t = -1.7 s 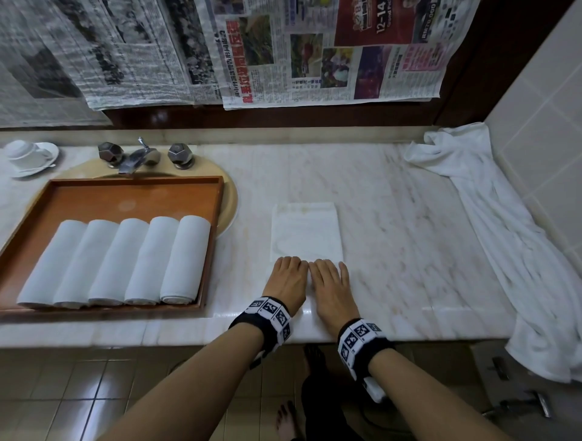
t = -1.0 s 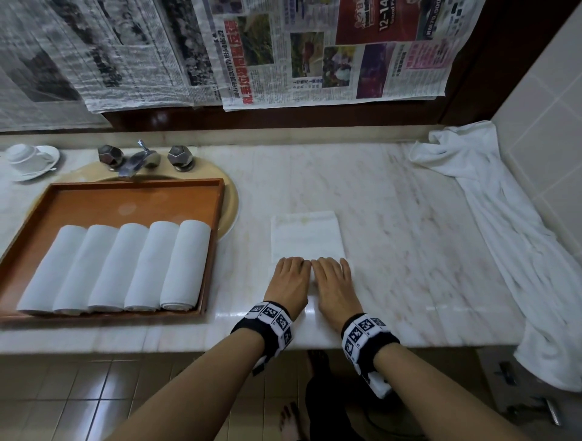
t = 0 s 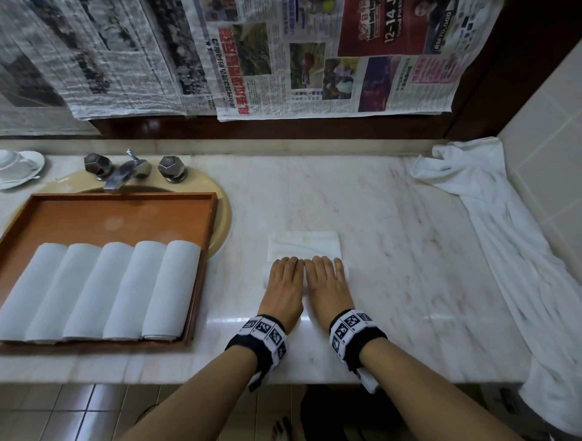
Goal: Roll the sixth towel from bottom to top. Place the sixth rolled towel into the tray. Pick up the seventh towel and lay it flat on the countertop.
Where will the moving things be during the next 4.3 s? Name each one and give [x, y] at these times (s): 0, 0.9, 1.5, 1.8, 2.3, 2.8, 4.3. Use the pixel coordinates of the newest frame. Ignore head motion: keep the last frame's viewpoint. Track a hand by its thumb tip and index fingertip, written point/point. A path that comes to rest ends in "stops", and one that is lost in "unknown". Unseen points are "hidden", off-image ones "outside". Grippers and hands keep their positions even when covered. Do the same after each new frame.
white hand towel: [305, 255] [307, 243] [310, 240] [281, 231] [157, 225] [173, 228] hidden
left hand: [291, 291]/[299, 269] [295, 269]/[297, 237] [306, 258]/[302, 226] [275, 251]/[275, 228] [151, 251]/[148, 224] [170, 245]/[172, 224] [550, 291]/[552, 289]
right hand: [313, 303]/[310, 270] [319, 270]/[312, 243] [310, 257]/[315, 230] [282, 253]/[290, 233] [163, 243]/[185, 209] [180, 247]/[208, 242] [580, 339]/outside

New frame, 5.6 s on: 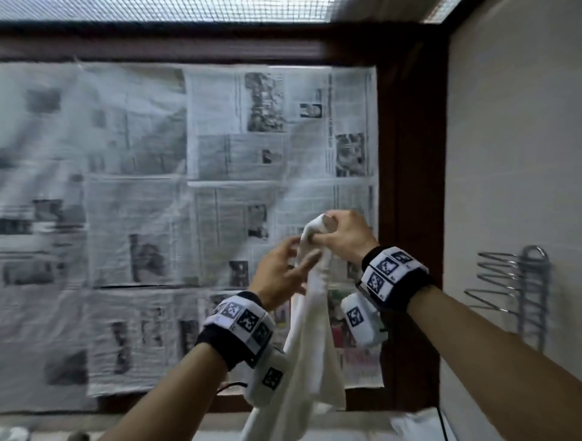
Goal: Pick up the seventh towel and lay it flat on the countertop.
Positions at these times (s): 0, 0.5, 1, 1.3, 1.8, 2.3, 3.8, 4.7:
white hand towel: [305, 359] [279, 369] [286, 345] [296, 357] [288, 351] [283, 351] outside outside
left hand: [318, 256]/[310, 244] [276, 258]/[270, 243] [246, 252]/[245, 262] [218, 277]/[219, 281] [206, 240]/[207, 243] [205, 235]/[213, 235] [233, 370]/[232, 377] outside
right hand: [312, 238]/[319, 235] [290, 208]/[286, 210] [315, 219]/[316, 225] [340, 223]/[340, 227] [350, 221]/[351, 221] [355, 220]/[354, 224] [348, 366]/[345, 376] outside

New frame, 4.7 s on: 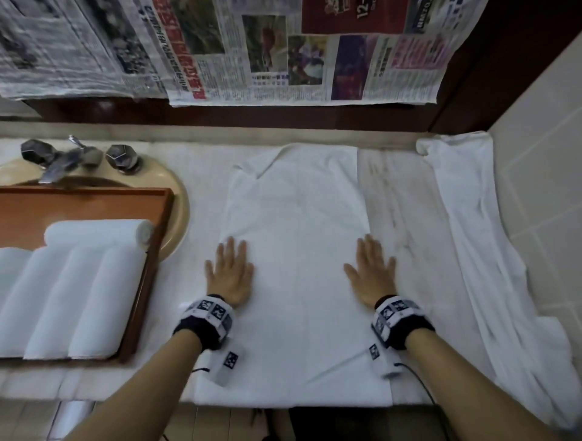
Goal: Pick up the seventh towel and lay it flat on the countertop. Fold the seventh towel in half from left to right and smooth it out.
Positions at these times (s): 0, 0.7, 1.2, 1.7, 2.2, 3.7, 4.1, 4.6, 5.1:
left hand: [249, 263]/[238, 241] [286, 324]/[281, 296] [283, 343]/[276, 309] [240, 342]/[230, 308] [262, 287]/[248, 263] [262, 223]/[243, 212] [269, 203]/[254, 193] [286, 171]/[275, 161] [272, 178]/[271, 165]
right hand: [348, 264]/[363, 241] [293, 346]/[292, 308] [302, 348]/[305, 316] [345, 346]/[354, 316] [340, 290]/[354, 265] [339, 233]/[357, 216] [336, 210]/[352, 193] [308, 203]/[319, 179] [305, 191]/[309, 169]

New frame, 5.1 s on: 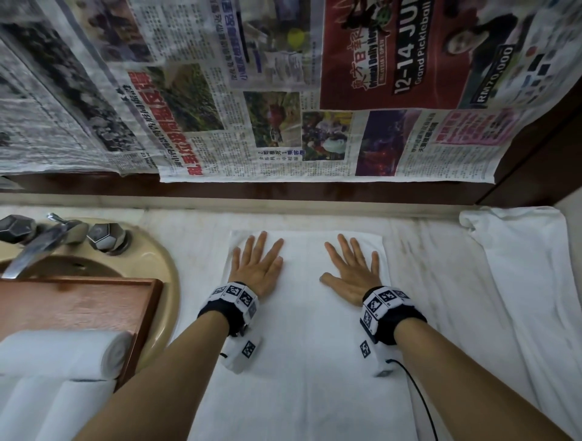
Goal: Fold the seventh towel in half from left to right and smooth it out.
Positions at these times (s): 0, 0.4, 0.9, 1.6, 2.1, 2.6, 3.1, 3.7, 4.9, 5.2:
white hand towel: [305, 355] [305, 355] [305, 355] [305, 355] [305, 355] [305, 355] [305, 355] [305, 355] [305, 355] [307, 372]
left hand: [281, 260]/[281, 240] [255, 257]/[244, 234] [273, 305]/[272, 279] [279, 396]/[268, 352] outside/[272, 432] outside outside [301, 378]/[293, 341] [254, 291]/[243, 263] [255, 290]/[243, 262]
right hand: [322, 277]/[326, 245] [337, 267]/[357, 236] [323, 328]/[336, 291] [313, 439]/[327, 383] outside outside outside [311, 377]/[311, 337] [373, 251]/[373, 234] [356, 248]/[360, 247]

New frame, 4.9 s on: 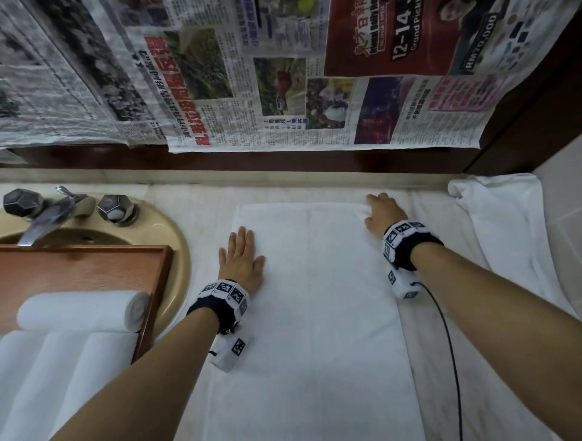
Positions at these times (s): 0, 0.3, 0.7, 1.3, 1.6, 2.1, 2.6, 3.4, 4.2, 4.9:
white hand towel: [311, 327] [310, 332] [301, 340] [313, 354] [295, 346] [276, 328] [276, 325] [279, 321] [269, 334] [269, 344]
left hand: [260, 256]/[248, 232] [260, 256]/[248, 231] [318, 255]/[312, 280] [358, 320]/[351, 330] [319, 288]/[316, 304] [225, 302]/[230, 322] [226, 277]/[225, 288] [221, 280]/[222, 293] [227, 282]/[216, 290] [269, 439]/[269, 430]
right hand: [370, 219]/[369, 204] [354, 215]/[358, 214] [306, 204]/[303, 204] [323, 206]/[323, 205] [323, 197]/[309, 199] [256, 205]/[251, 206] [261, 207]/[254, 204] [247, 265]/[231, 242] [286, 317]/[286, 282] [301, 403]/[292, 350]

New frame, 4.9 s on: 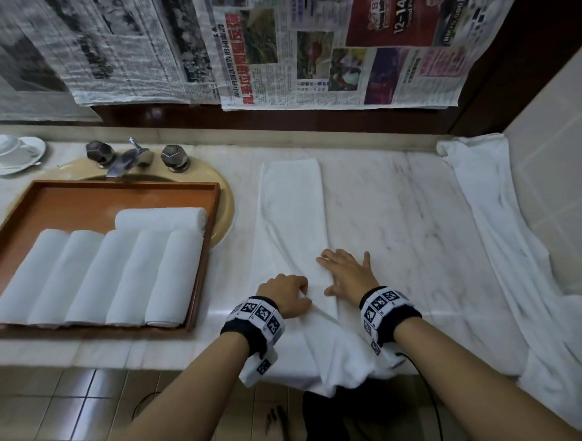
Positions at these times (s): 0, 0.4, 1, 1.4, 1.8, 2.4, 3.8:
white hand towel: [296, 264] [294, 271] [292, 279] [292, 285] [288, 276] stops
left hand: [307, 301]/[305, 298] [301, 345]/[310, 337] [291, 380]/[302, 370] [285, 375]/[267, 354] [262, 367]/[252, 348] [260, 365]/[249, 367] [253, 328]/[245, 328]
right hand: [326, 291]/[317, 257] [328, 288]/[319, 267] [321, 336]/[325, 273] [322, 342]/[325, 273] [308, 307]/[290, 281] [259, 300]/[246, 309] [322, 307]/[333, 306]

